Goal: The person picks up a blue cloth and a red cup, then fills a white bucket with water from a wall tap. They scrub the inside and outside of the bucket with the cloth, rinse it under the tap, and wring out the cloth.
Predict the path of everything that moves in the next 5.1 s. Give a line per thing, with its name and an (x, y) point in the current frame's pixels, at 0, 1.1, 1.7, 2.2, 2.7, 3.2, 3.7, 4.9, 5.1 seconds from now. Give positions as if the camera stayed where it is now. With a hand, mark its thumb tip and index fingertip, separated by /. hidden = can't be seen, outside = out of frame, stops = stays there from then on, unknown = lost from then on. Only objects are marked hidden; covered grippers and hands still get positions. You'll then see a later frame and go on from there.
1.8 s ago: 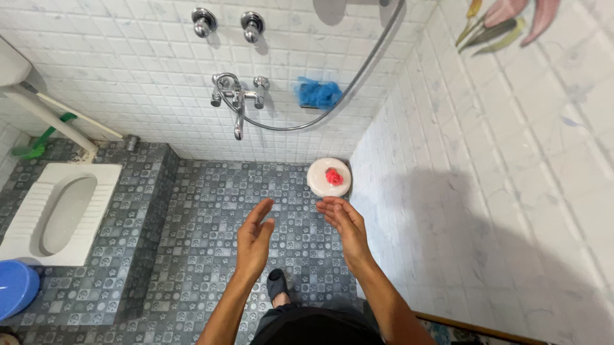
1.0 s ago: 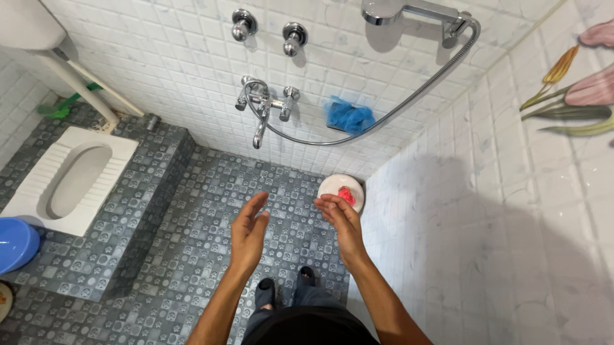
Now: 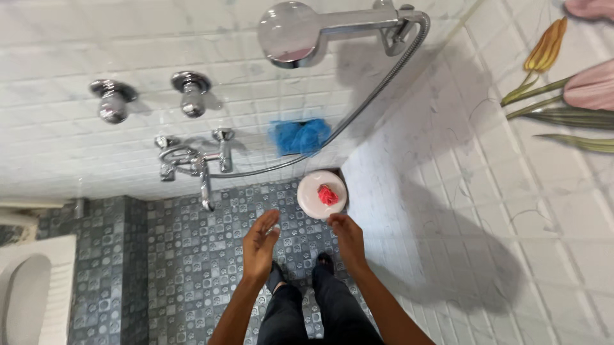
red mesh scrubber: (327, 196) (313, 229) (316, 235) (326, 236) (351, 189) (289, 211) stops
blue mesh cloth: (299, 136) (299, 136) (299, 136) (299, 136) (299, 136) (299, 136) (299, 136) (255, 127) (222, 153)
left hand: (277, 231)/(273, 211) (291, 250)/(290, 241) (304, 220)/(298, 215) (313, 224)/(311, 215) (290, 221)/(286, 213) (275, 207)/(274, 201) (262, 196)/(263, 191) (245, 173)/(240, 169) (216, 163)/(225, 160)
right hand: (335, 225)/(331, 220) (313, 239)/(314, 231) (335, 234)/(326, 231) (333, 241)/(329, 237) (360, 195)/(367, 196) (347, 215)/(349, 211) (305, 156)/(307, 148) (290, 108)/(272, 107) (270, 111)/(250, 113)

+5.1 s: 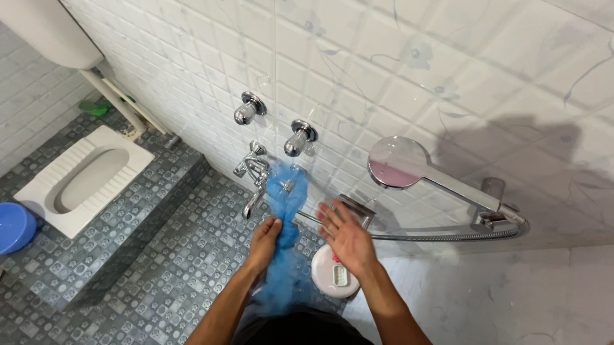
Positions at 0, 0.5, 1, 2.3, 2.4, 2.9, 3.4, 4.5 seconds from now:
blue mesh cloth: (283, 233) (284, 235) (210, 272) outside outside outside outside outside
left hand: (280, 220)/(290, 219) (263, 241)/(266, 225) (212, 269)/(219, 256) outside outside outside outside outside
right hand: (349, 211)/(332, 200) (286, 225)/(283, 218) (235, 256)/(242, 253) outside outside outside outside outside

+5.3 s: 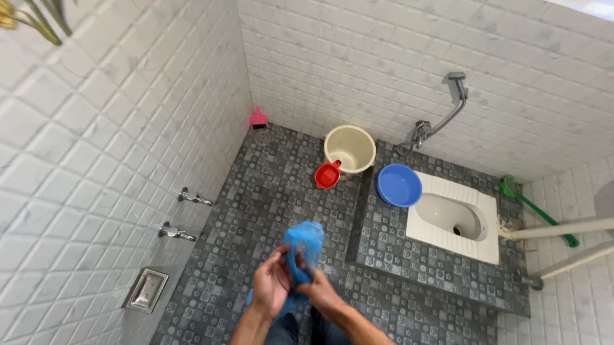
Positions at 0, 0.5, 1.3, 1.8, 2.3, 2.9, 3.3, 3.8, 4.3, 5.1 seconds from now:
blue mesh cloth: (302, 251) (307, 242) (277, 237) (273, 239) (289, 224) (346, 226) (346, 229) (342, 226) (315, 229) (288, 236)
red plastic mug: (327, 175) (327, 175) (327, 175) (332, 179) (337, 185) (384, 225) (390, 230) (382, 236) (396, 239) (396, 239)
white floral bucket: (349, 150) (349, 150) (349, 150) (349, 150) (349, 150) (349, 150) (349, 150) (349, 150) (346, 162) (335, 171)
left hand: (277, 253)/(290, 245) (308, 236)/(314, 232) (275, 230)/(277, 227) (274, 231)/(276, 228) (291, 219)/(294, 215) (339, 224)/(342, 220) (339, 222)/(342, 219) (334, 216)/(335, 214) (307, 218)/(308, 215) (273, 227)/(273, 224)
right hand: (297, 285)/(293, 264) (322, 243)/(317, 236) (332, 199)/(335, 187) (334, 187)/(340, 186) (343, 194)/(343, 192) (387, 235)/(388, 233) (392, 238)/(391, 237) (381, 223)/(387, 217) (347, 187)/(351, 178) (326, 187)/(326, 182)

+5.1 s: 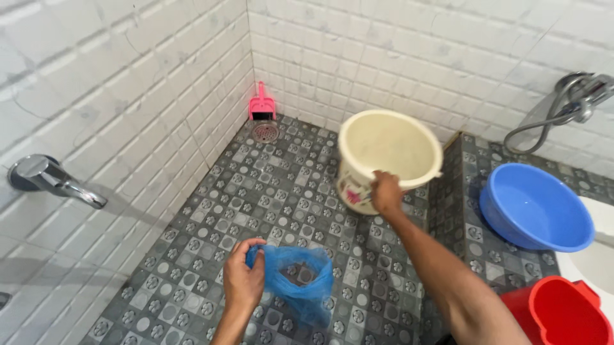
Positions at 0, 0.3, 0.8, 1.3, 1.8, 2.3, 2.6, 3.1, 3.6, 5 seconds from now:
blue mesh cloth: (296, 275) (290, 273) (285, 326) (262, 311) (326, 211) (279, 251) (286, 234) (322, 188) (302, 213) (244, 201)
white floral bucket: (387, 157) (317, 185) (233, 241) (226, 253) (226, 253) (226, 253) (226, 253) (226, 253) (226, 253) (174, 255)
left hand: (261, 251)/(261, 242) (257, 248)/(258, 236) (260, 287)/(266, 273) (228, 272)/(233, 264) (287, 279)/(269, 239) (238, 245)/(243, 233) (235, 255)/(241, 232) (220, 237)/(216, 224) (195, 241)/(193, 228) (100, 273)/(96, 243)
right hand: (374, 182)/(374, 172) (326, 221)/(322, 210) (288, 286)/(276, 278) (262, 284)/(254, 271) (317, 204)/(315, 201) (281, 267)/(280, 246) (278, 245)/(278, 229) (314, 205)/(312, 193) (300, 221)/(305, 211) (238, 209)/(242, 199)

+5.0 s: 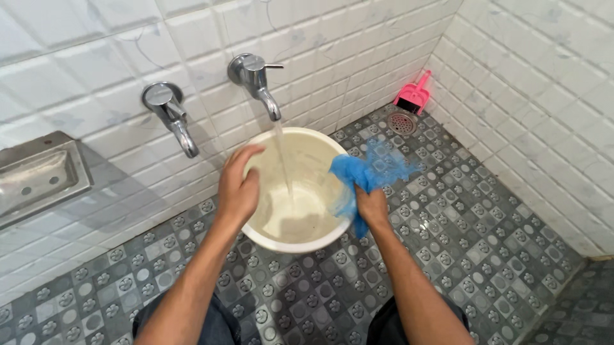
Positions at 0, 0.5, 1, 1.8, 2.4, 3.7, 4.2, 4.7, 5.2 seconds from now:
blue mesh cloth: (364, 178) (366, 185) (368, 199) (374, 186) (376, 182) (383, 186) (376, 190) (369, 192) (367, 189)
white floral bucket: (295, 190) (295, 190) (296, 194) (299, 208) (300, 202) (310, 225) (303, 197) (300, 212) (302, 211)
left hand: (252, 173)/(259, 149) (250, 202)/(229, 169) (249, 193)/(245, 181) (237, 187)/(234, 176) (234, 185)/(233, 172) (254, 200)/(246, 184) (254, 180)/(240, 153) (261, 107)/(274, 77) (253, 195)/(245, 187)
right hand: (356, 182)/(362, 175) (355, 191)/(357, 185) (358, 201)/(360, 191) (372, 189)/(368, 188) (371, 182)/(368, 177) (378, 189)/(378, 185) (363, 200)/(364, 186) (359, 203)/(359, 187) (360, 201)/(367, 189)

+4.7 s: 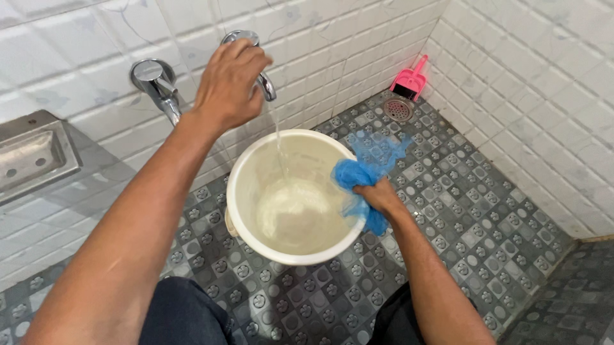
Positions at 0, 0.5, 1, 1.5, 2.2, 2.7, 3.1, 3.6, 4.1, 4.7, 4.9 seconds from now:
blue mesh cloth: (366, 177) (363, 175) (368, 187) (348, 182) (347, 184) (335, 193) (331, 180) (286, 166) (300, 170) (317, 178) (322, 183)
white floral bucket: (296, 197) (298, 196) (304, 204) (302, 210) (308, 213) (292, 203) (284, 197) (273, 198) (274, 195) (291, 195) (300, 202)
left hand: (255, 89)/(268, 56) (248, 181)/(240, 173) (257, 166)/(254, 158) (262, 163)/(258, 158) (273, 162)/(268, 153) (249, 157)/(244, 152) (231, 156)/(227, 153) (219, 181)/(213, 170) (224, 181)/(214, 171) (244, 169)/(236, 166) (253, 166)/(246, 163)
right hand: (355, 189)/(355, 173) (356, 187)/(363, 174) (372, 199)/(378, 187) (366, 192)/(363, 176) (358, 193)/(357, 181) (354, 199)/(346, 179) (335, 181)/(342, 183) (286, 171)/(291, 159) (317, 174)/(314, 155) (313, 183)/(323, 185) (325, 192)/(323, 179)

